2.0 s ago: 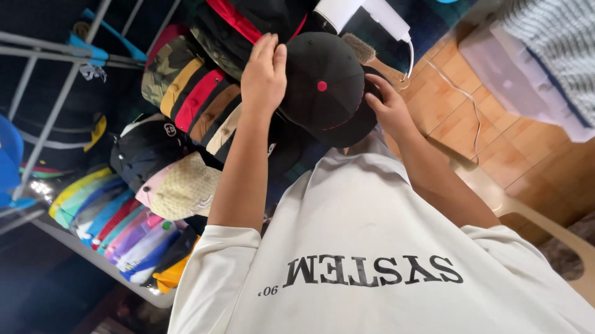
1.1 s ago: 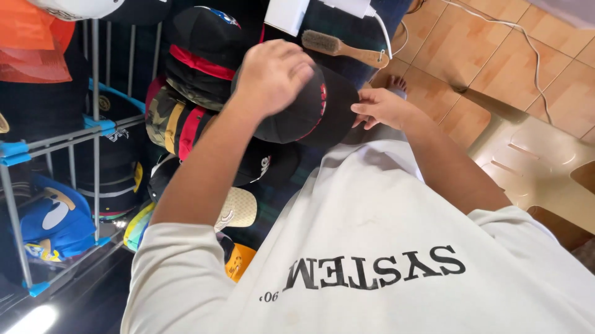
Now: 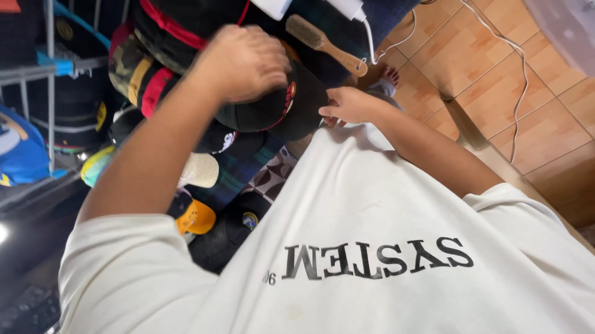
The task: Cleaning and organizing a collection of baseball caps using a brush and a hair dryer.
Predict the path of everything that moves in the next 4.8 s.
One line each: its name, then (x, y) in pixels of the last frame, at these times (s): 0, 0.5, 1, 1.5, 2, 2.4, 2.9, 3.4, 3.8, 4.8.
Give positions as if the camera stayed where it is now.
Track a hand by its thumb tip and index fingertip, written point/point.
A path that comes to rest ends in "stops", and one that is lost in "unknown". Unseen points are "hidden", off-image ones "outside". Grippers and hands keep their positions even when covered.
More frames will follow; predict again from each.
black cap with red button: (274, 104) (263, 86) stops
wooden brush: (325, 45) (325, 45) (326, 35) (305, 95) (309, 57) (309, 55) (312, 86) (313, 82) (273, 25) (202, 52)
left hand: (279, 61)/(276, 57) (203, 19)/(198, 21) (218, 66)/(203, 44) (210, 64)/(192, 46) (214, 67)/(195, 48) (217, 67)/(197, 49) (219, 67)/(197, 50) (224, 69)/(200, 51) (216, 80)/(196, 60) (259, 152)/(254, 125)
right hand: (322, 110)/(328, 114) (333, 87)/(336, 91) (347, 65)/(339, 33) (327, 106)/(319, 87) (322, 77)/(319, 54) (323, 71)/(321, 49) (319, 114)/(322, 86) (321, 109)/(323, 81) (294, 44)/(287, 24) (209, 56)/(212, 40)

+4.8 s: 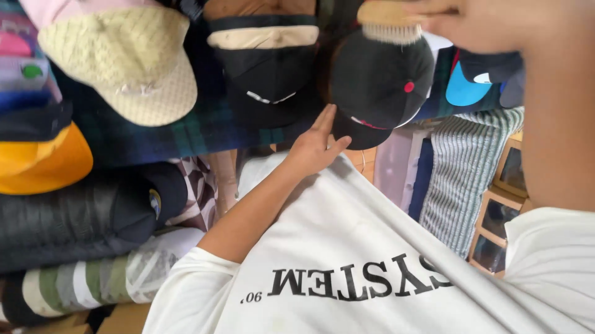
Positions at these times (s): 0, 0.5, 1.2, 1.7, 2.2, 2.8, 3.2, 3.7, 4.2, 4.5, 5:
wooden brush: (402, 19) (330, 55) (413, 107) (426, 64) (407, 83) (395, 86) (380, 161) (396, 99) (399, 104) (390, 129) (395, 101)
left hand: (347, 139)/(332, 107) (342, 148)/(332, 115) (336, 134)/(326, 118) (330, 123)/(329, 123) (336, 130)/(335, 123) (326, 126)/(322, 122) (331, 127)/(326, 122) (325, 124)/(319, 121) (326, 127)/(324, 122) (320, 127)/(318, 123) (306, 112)/(313, 121)
right hand: (417, 33)/(405, 19) (354, 59)/(356, 52) (421, 124)/(418, 110) (436, 90)/(440, 71) (414, 112)/(418, 93) (393, 113)/(406, 95) (383, 181)/(389, 166) (400, 132)/(411, 113) (397, 132)/(418, 120) (400, 159)/(405, 141) (398, 140)/(411, 123)

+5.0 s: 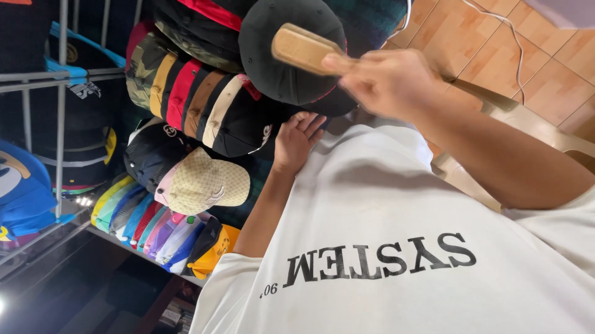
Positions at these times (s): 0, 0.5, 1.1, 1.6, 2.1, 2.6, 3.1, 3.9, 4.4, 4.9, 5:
black cap with red button: (299, 54) (299, 54) (299, 54) (299, 54) (299, 54) (299, 54) (310, 50) (306, 48) (303, 50) (313, 86) (317, 85)
wooden brush: (316, 54) (331, 109) (373, 79) (385, 75) outside outside outside stops
left hand: (295, 117)/(308, 116) (275, 118)/(311, 105) (279, 110)/(308, 102) (286, 106)/(319, 96) (288, 109)/(322, 99) (303, 112)/(320, 106) (273, 97)/(266, 91) (272, 95)/(261, 86) (274, 109)/(237, 79) (251, 116)/(264, 103) (239, 110)/(265, 95)
right hand: (347, 82)/(329, 68) (356, 105)/(332, 111) (387, 95)/(385, 70) (397, 105)/(389, 88) (418, 28)/outside (387, 12)/outside (352, 12)/outside (324, 4)/outside outside (360, 14)/(360, 17) (370, 8)/(359, 21)

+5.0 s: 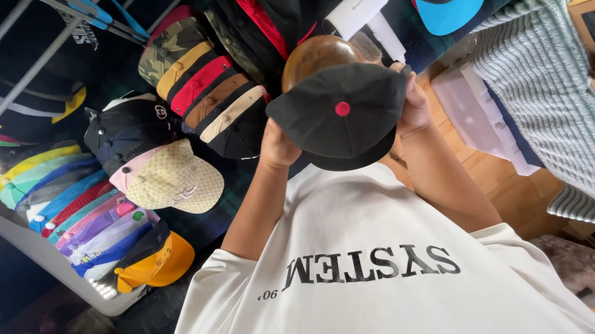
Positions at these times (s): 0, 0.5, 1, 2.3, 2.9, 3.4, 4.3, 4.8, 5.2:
black cap with red button: (339, 115) (355, 114) (371, 128) (390, 109) (481, 34) (453, 5) outside outside outside
left hand: (270, 111)/(300, 107) (289, 113)/(276, 73) (291, 123)/(313, 115) (341, 95)/(374, 111) outside outside outside outside outside
right hand: (407, 73)/(393, 79) (426, 90)/(414, 73) (437, 78)/(403, 72) (444, 102)/(438, 89) (514, 38)/(524, 24) (464, 32)/(464, 38) outside outside outside

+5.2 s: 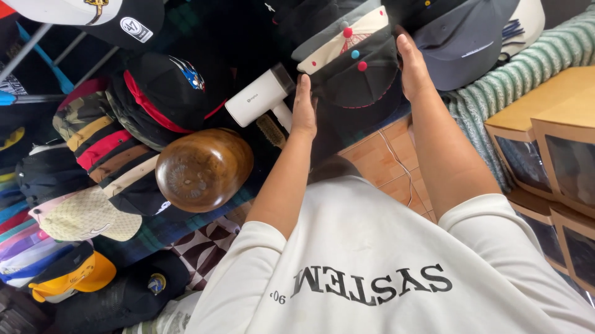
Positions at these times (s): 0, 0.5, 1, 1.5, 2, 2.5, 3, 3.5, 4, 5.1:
black Sonic cap: (177, 88) (177, 88) (177, 88) (177, 88) (188, 69) (138, 135) (147, 185) (212, 165) (225, 167) (193, 178)
left hand: (305, 78)/(302, 75) (304, 74)/(296, 67) (305, 79)/(296, 74) (177, 100)/(151, 89) (175, 94)/(161, 89) (117, 141)/(125, 121) (137, 178)/(130, 156) (155, 160)/(154, 148) (172, 142)/(177, 142) (143, 199)/(148, 174)
right hand: (400, 37)/(391, 25) (380, 27)/(371, 22) (384, 22)/(385, 9) (226, 71)/(222, 56) (228, 49)/(243, 35) (181, 135)/(179, 125) (193, 190)/(180, 168) (264, 179)/(269, 162) (270, 195)/(273, 192) (237, 202)/(241, 159)

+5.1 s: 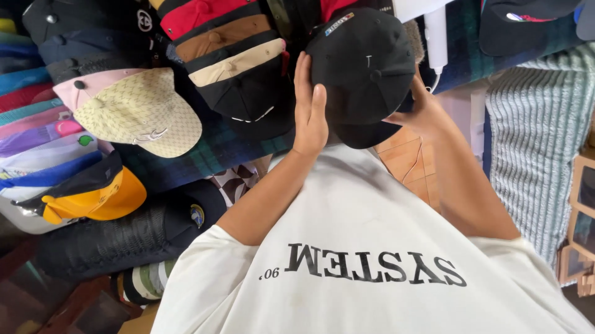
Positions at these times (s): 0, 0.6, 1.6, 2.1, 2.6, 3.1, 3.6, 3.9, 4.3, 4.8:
wooden brush: (416, 46) (416, 46) (416, 46) (416, 46) (416, 46) (416, 46) (416, 46) (416, 46) (412, 60) (439, 70)
black Sonic cap: (361, 74) (365, 78) (349, 74) (345, 79) (346, 78) (346, 76) (352, 76) (361, 82) stops
left hand: (317, 86)/(306, 57) (309, 63)/(313, 38) (312, 116)/(323, 116) (324, 128)/(322, 123) (328, 130)/(336, 134) (338, 126)/(328, 123) (322, 121)/(308, 111) (365, 85)/(349, 57) (363, 95)/(341, 58) (377, 79)/(375, 71)
right hand: (385, 118)/(401, 67) (419, 73)/(421, 48) (394, 85)/(383, 86) (394, 88)/(387, 83) (393, 87)/(386, 80) (387, 93)/(383, 89) (395, 98)/(399, 92) (400, 72)/(407, 43) (409, 90)/(423, 66) (453, 106)/(452, 76)

